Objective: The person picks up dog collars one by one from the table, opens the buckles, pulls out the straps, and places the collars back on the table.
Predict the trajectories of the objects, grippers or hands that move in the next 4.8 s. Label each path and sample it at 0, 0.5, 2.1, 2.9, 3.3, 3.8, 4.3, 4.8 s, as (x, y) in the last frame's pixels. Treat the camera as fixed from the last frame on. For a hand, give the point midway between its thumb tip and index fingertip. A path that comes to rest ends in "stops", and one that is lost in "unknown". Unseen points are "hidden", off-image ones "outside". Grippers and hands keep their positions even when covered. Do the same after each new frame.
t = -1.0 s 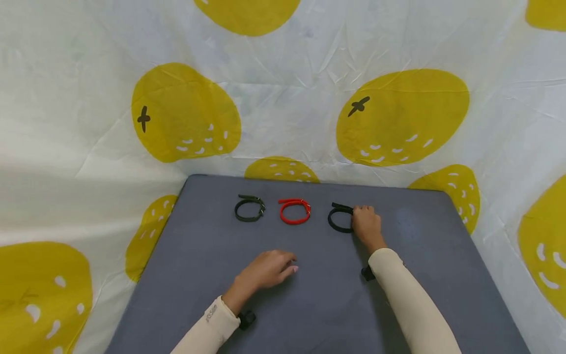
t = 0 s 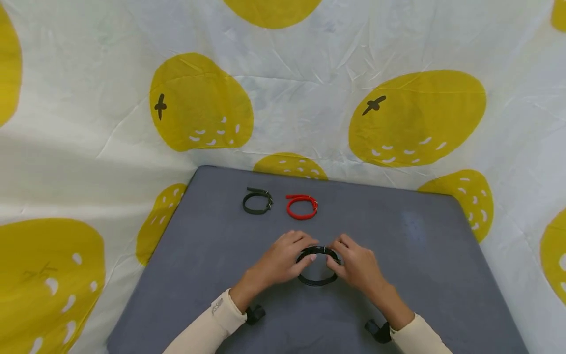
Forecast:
black dog collar: (318, 266) (308, 277) (311, 271) (308, 270) stops
left hand: (322, 253) (324, 269) (325, 278) (318, 277) (317, 278) (317, 279) (317, 277) (312, 275)
right hand: (334, 256) (323, 271) (329, 276) (326, 274) (324, 275) (320, 276) (323, 275) (325, 271)

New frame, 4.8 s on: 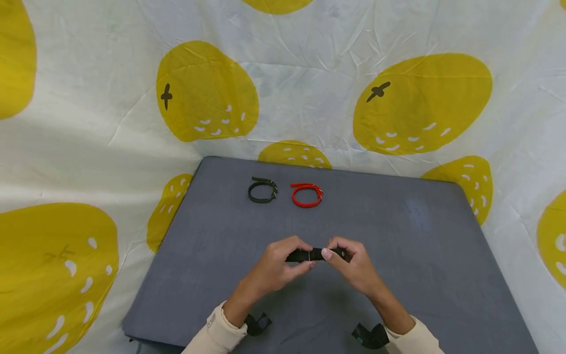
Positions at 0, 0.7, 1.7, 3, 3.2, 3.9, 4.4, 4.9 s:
black dog collar: (314, 255) (315, 249) (317, 258) (312, 255) (309, 254) (305, 246) (303, 252) (303, 252)
left hand: (320, 262) (318, 252) (320, 262) (318, 260) (316, 258) (317, 246) (324, 258) (323, 257)
right hand: (332, 258) (336, 242) (324, 252) (330, 242) (326, 246) (326, 249) (325, 255) (327, 256)

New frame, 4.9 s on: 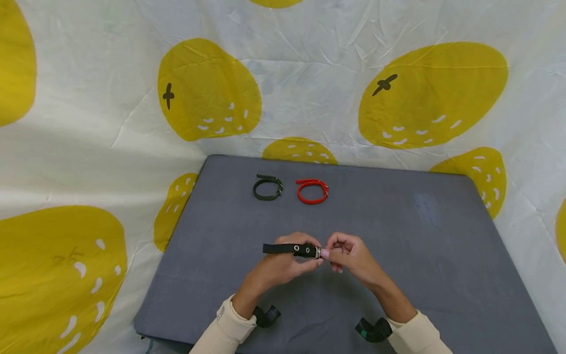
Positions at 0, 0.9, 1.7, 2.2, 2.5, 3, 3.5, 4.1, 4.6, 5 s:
black dog collar: (308, 252) (311, 255) (311, 256) (312, 257) (311, 257) (316, 255) (314, 254) (317, 252) (319, 247) (317, 246)
left hand: (328, 257) (326, 260) (328, 263) (325, 263) (327, 266) (327, 262) (324, 261) (321, 259) (317, 253) (308, 247)
right hand: (332, 256) (333, 258) (340, 258) (335, 259) (332, 261) (341, 258) (335, 260) (340, 257) (347, 253) (350, 249)

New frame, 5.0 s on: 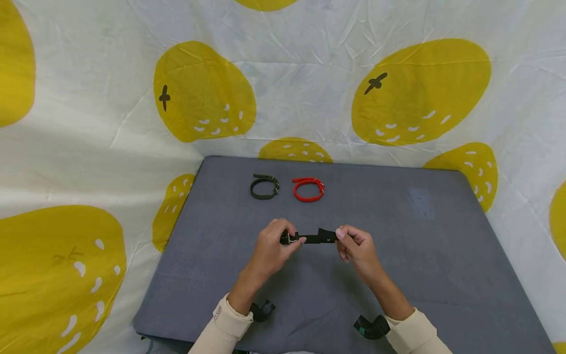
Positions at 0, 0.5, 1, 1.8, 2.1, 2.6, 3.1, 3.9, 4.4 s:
black dog collar: (313, 239) (309, 241) (311, 252) (318, 279) (320, 289) stops
left hand: (304, 240) (279, 225) (253, 228) (252, 265) (253, 274) (249, 280) (245, 282) (246, 280) (255, 259)
right hand: (345, 241) (350, 237) (368, 229) (387, 272) (393, 281) (397, 294) (400, 297) (397, 289) (392, 268)

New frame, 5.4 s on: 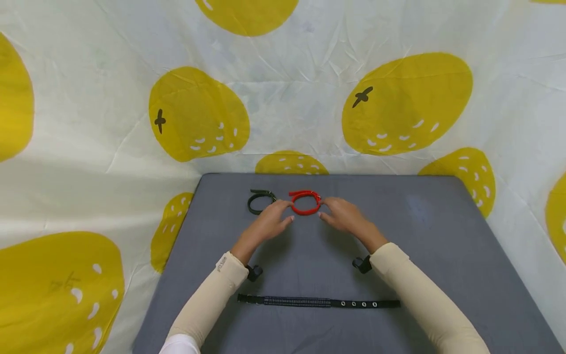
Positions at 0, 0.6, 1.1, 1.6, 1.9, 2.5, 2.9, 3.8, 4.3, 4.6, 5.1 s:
red dog collar: (306, 203) (307, 202) (306, 206) (308, 214) (307, 216) (308, 215) (307, 233) (320, 255) stops
left hand: (301, 212) (307, 197) (305, 201) (303, 208) (303, 208) (304, 206) (304, 224) (330, 258) (328, 259) stops
right hand: (325, 210) (323, 201) (322, 205) (325, 209) (324, 210) (325, 207) (328, 228) (334, 260) stops

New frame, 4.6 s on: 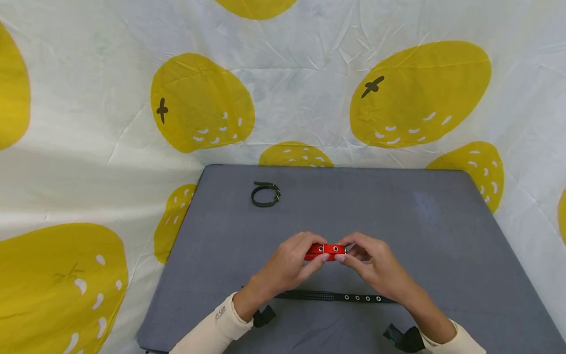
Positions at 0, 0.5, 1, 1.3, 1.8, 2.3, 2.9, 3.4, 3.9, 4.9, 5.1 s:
red dog collar: (326, 251) (324, 250) (325, 255) (322, 256) (322, 255) (322, 256) (323, 250) (325, 255) (325, 255) (318, 262) (319, 262)
left hand: (333, 253) (330, 254) (332, 260) (329, 260) (330, 260) (329, 262) (328, 255) (330, 263) (327, 261) (323, 267) (321, 266)
right hand: (344, 257) (342, 254) (338, 263) (339, 263) (340, 262) (338, 262) (347, 256) (336, 262) (343, 261) (334, 271) (336, 269)

